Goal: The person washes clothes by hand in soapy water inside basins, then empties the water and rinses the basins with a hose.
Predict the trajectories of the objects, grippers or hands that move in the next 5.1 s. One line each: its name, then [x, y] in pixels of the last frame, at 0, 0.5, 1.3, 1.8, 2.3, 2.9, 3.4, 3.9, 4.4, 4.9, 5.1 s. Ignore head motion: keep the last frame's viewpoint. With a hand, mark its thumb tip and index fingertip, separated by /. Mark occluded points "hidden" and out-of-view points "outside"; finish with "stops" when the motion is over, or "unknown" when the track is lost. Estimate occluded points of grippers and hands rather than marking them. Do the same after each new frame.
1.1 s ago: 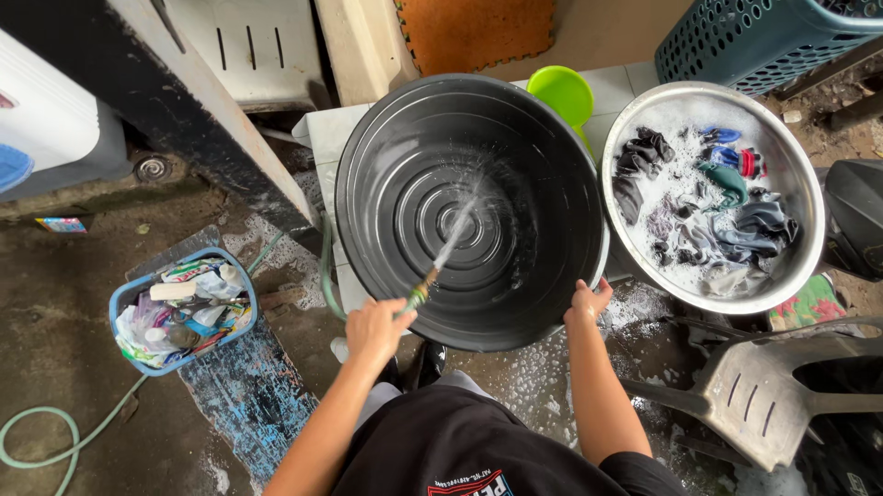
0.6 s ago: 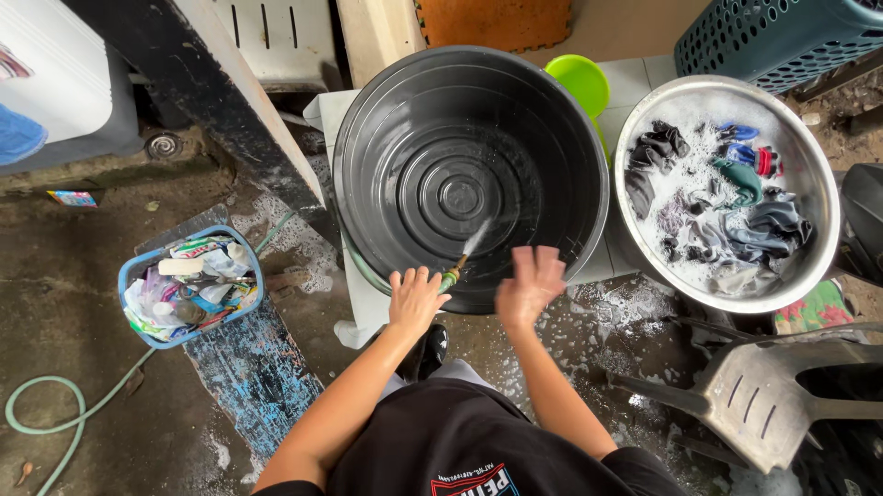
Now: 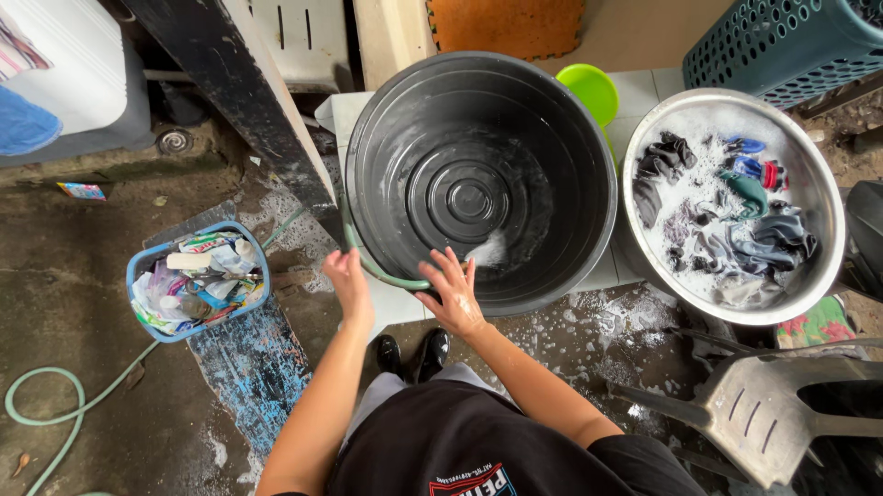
green garden hose with nozzle: [419, 285] [409, 289] [432, 301] [430, 286] [415, 301] [426, 303] [452, 293] [450, 293] [452, 294] [442, 289] [444, 288]
left hand: [352, 248]/[339, 246] [363, 244]/[358, 231] [379, 260]/[371, 254] [370, 250]/[383, 249] [355, 268]/[371, 266] [394, 275]/[370, 256] [452, 304]/[441, 294] [451, 306]/[439, 296] [450, 306]/[438, 298] [444, 303]/[429, 295] [442, 301]/[429, 294]
right hand: [420, 296]/[427, 262] [424, 305]/[413, 279] [428, 316]/[429, 275] [436, 316]/[438, 274] [428, 306]/[423, 293] [430, 320]/[434, 284] [485, 288]/[485, 281] [469, 292]/[456, 284] [465, 296]/[459, 288] [461, 293]/[451, 282] [457, 282]/[451, 281]

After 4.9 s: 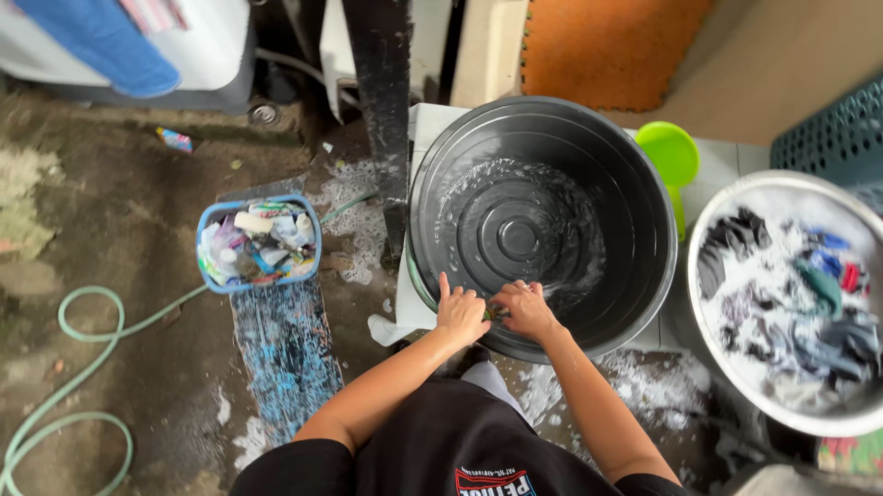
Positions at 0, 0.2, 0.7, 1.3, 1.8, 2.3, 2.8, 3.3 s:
green garden hose with nozzle: [490, 311] [492, 310] [501, 316] [507, 313] [502, 318] [508, 324] [537, 315] [509, 320]
left hand: [486, 326]/[474, 314] [485, 323]/[474, 313] [491, 323]/[483, 311] [499, 323]/[489, 301] [485, 320]/[482, 316] [500, 329]/[488, 306] [536, 321]/[527, 282] [623, 314]/[627, 290]
right hand: [506, 321]/[499, 307] [504, 309]/[498, 307] [505, 314]/[500, 309] [509, 311]/[507, 303] [509, 313]/[503, 313] [513, 327]/[497, 305] [553, 321]/[551, 297] [651, 322]/[653, 307]

